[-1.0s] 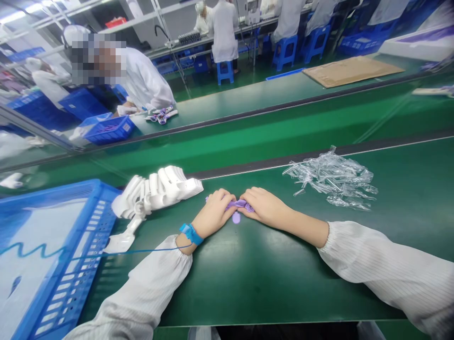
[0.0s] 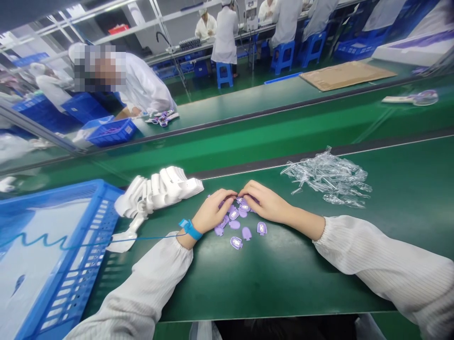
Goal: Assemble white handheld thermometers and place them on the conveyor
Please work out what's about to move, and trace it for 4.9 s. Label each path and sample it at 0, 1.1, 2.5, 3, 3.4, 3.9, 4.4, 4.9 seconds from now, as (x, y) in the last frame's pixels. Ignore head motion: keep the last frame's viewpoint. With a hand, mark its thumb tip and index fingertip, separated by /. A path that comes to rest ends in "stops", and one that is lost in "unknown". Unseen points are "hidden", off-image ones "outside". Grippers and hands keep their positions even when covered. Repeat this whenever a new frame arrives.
pile of purple battery covers: (238, 217) (239, 212) (236, 195) (243, 197) (240, 210) (240, 205) (240, 206) (233, 194)
left hand: (232, 199)/(238, 197) (242, 230)/(245, 188) (232, 185)/(236, 185) (241, 202)/(242, 188) (248, 229)/(241, 181) (240, 206)/(242, 183) (249, 218)/(248, 186) (239, 191)/(242, 181)
right hand: (245, 198)/(238, 199) (237, 233)/(231, 202) (244, 188)/(239, 188) (250, 195)/(243, 184) (234, 211)/(230, 194) (236, 203)/(231, 195) (239, 233)/(232, 199) (232, 201)/(231, 191)

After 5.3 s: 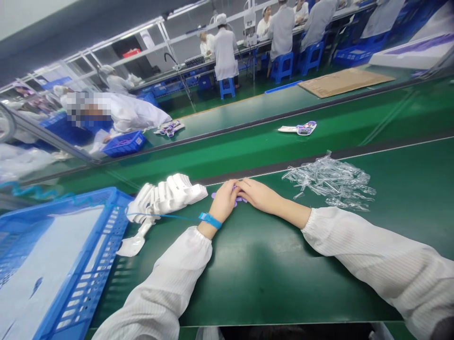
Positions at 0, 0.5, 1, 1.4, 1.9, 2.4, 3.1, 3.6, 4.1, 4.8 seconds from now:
pile of purple battery covers: (238, 197) (245, 198) (249, 198) (245, 202) (244, 204) (236, 203) (242, 202) stops
white and purple thermometer body: (299, 128) (299, 128) (299, 128) (299, 128) (299, 128) (299, 128) (293, 142) hidden (261, 215) (265, 220)
left hand: (238, 186)/(242, 184) (239, 188)/(242, 189) (242, 190)/(244, 191) (240, 188)/(244, 188) (235, 188)/(242, 188) (240, 158)/(241, 153) unknown
right hand: (238, 194)/(232, 188) (250, 188)/(247, 187) (268, 183)/(265, 188) (243, 189)/(244, 194) (242, 189)/(242, 194) (240, 199)/(241, 198) (249, 181)/(246, 187) (252, 192)/(243, 189) (282, 220)/(265, 214) (300, 202)/(298, 205)

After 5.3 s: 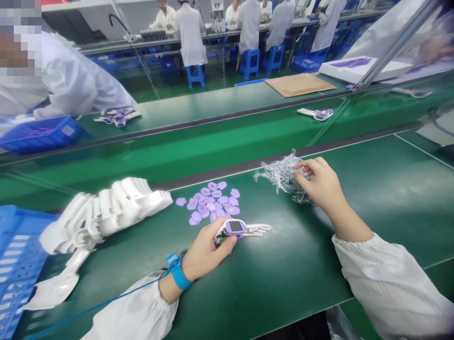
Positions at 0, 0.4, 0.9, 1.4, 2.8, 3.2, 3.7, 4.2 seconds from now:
white and purple thermometer body: (240, 230) (239, 231) (241, 230) (242, 230) (243, 231) (241, 234) (237, 239) (241, 246)
clear protective film strip: (294, 171) (296, 165) (292, 165) (294, 155) (296, 166) (263, 160) (268, 158) (292, 158)
right hand: (298, 173)/(295, 171) (299, 170)/(296, 161) (301, 163)/(293, 164) (307, 162)/(291, 156) (306, 170)/(298, 169) (265, 159)/(264, 159) (271, 153)/(270, 154) (298, 157)/(294, 159)

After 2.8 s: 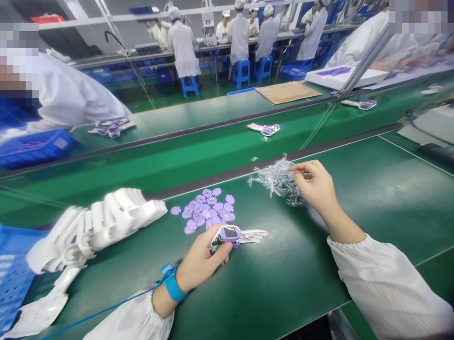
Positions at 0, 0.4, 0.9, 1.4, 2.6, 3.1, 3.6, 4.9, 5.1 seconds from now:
white and purple thermometer body: (235, 236) (238, 234) (238, 235) (237, 237) (238, 237) (239, 238) (241, 241) (238, 233) (227, 222)
clear protective film strip: (287, 169) (256, 164) (260, 162) (283, 161) (285, 161) (278, 158) hidden hidden hidden
left hand: (233, 240)/(234, 233) (234, 239)/(238, 233) (233, 240)/(237, 234) (235, 242)/(238, 235) (234, 241)/(237, 233) (234, 242)/(238, 235) (236, 247)/(241, 235) (232, 232)/(233, 228) (207, 207)/(224, 218)
right hand: (296, 172)/(289, 172) (258, 163)/(257, 163) (263, 157)/(262, 158) (288, 160)/(285, 163) (289, 160)/(295, 158) (286, 157)/(282, 158) (208, 198)/(208, 198) unknown

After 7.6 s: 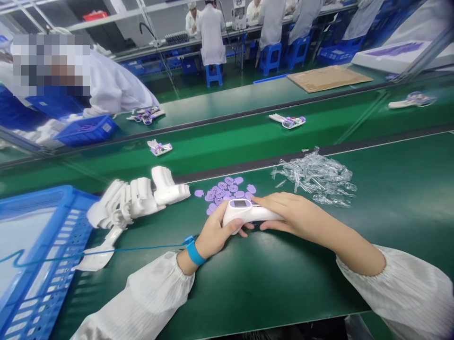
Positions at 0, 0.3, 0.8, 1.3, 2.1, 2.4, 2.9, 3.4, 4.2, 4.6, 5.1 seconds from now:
white and purple thermometer body: (248, 209) (251, 212) (251, 229) (255, 226) (257, 247) (245, 235) (245, 238) (263, 252) (267, 230) (276, 205) (281, 230)
white thermometer shell half: (250, 216) (252, 219) (251, 234) (255, 231) (258, 254) (246, 242) (243, 245) (260, 255) (267, 228) (276, 200) (283, 228)
purple battery cover: hidden hidden hidden hidden (246, 205) (248, 195) (241, 246) hidden (306, 236) (317, 228) (337, 270)
left hand: (246, 218)/(245, 205) (249, 229)/(245, 206) (259, 244)/(257, 216) (257, 238)/(256, 216) (266, 259)/(266, 240) (260, 244)/(256, 223) (266, 247)/(261, 228) (261, 251)/(267, 243) (251, 227)/(255, 222) (244, 220)/(253, 204) (242, 221)/(255, 217)
right hand: (261, 223)/(249, 201) (261, 222)/(254, 208) (256, 237)/(253, 222) (259, 237)/(252, 217) (248, 208)/(245, 202) (257, 199)/(251, 198) (261, 239)/(251, 229) (259, 254)/(257, 249) (257, 225)/(253, 221) (273, 194)/(266, 210) (260, 213)/(262, 236)

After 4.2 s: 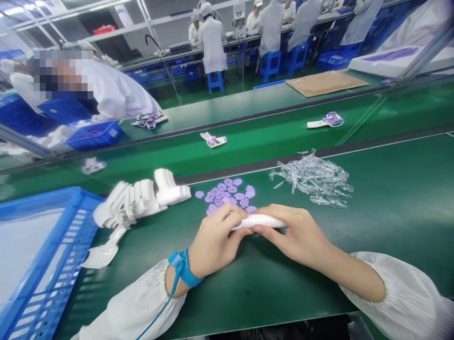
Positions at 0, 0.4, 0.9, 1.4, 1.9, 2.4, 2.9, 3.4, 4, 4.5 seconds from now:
white and purple thermometer body: (258, 223) (263, 198) (271, 223) (266, 214) (245, 138) (195, 139) stops
white thermometer shell half: (258, 221) (263, 194) (272, 221) (267, 212) (247, 138) (195, 137) stops
purple battery cover: (287, 223) (300, 218) (317, 255) (303, 251) (238, 194) (193, 155) stops
white and purple thermometer body: (327, 121) (327, 121) (327, 121) (327, 121) (327, 121) (286, 125) (223, 154) (249, 219) (253, 225) (254, 223)
left hand: (248, 225)/(251, 220) (241, 219)/(249, 202) (239, 220)/(251, 215) (234, 212)/(241, 199) (233, 201)/(230, 184) (233, 201)/(231, 187) (203, 186)/(235, 196) (242, 222)/(246, 218) (250, 233)/(252, 228) (251, 233)/(253, 227)
right hand: (253, 223)/(250, 220) (268, 193)/(262, 209) (256, 211)/(258, 234) (256, 205)/(252, 224) (249, 152)/(249, 143) (255, 136)/(258, 128) (259, 167)/(245, 169) (269, 210)/(263, 207) (276, 204)/(277, 209) (261, 227)/(264, 225)

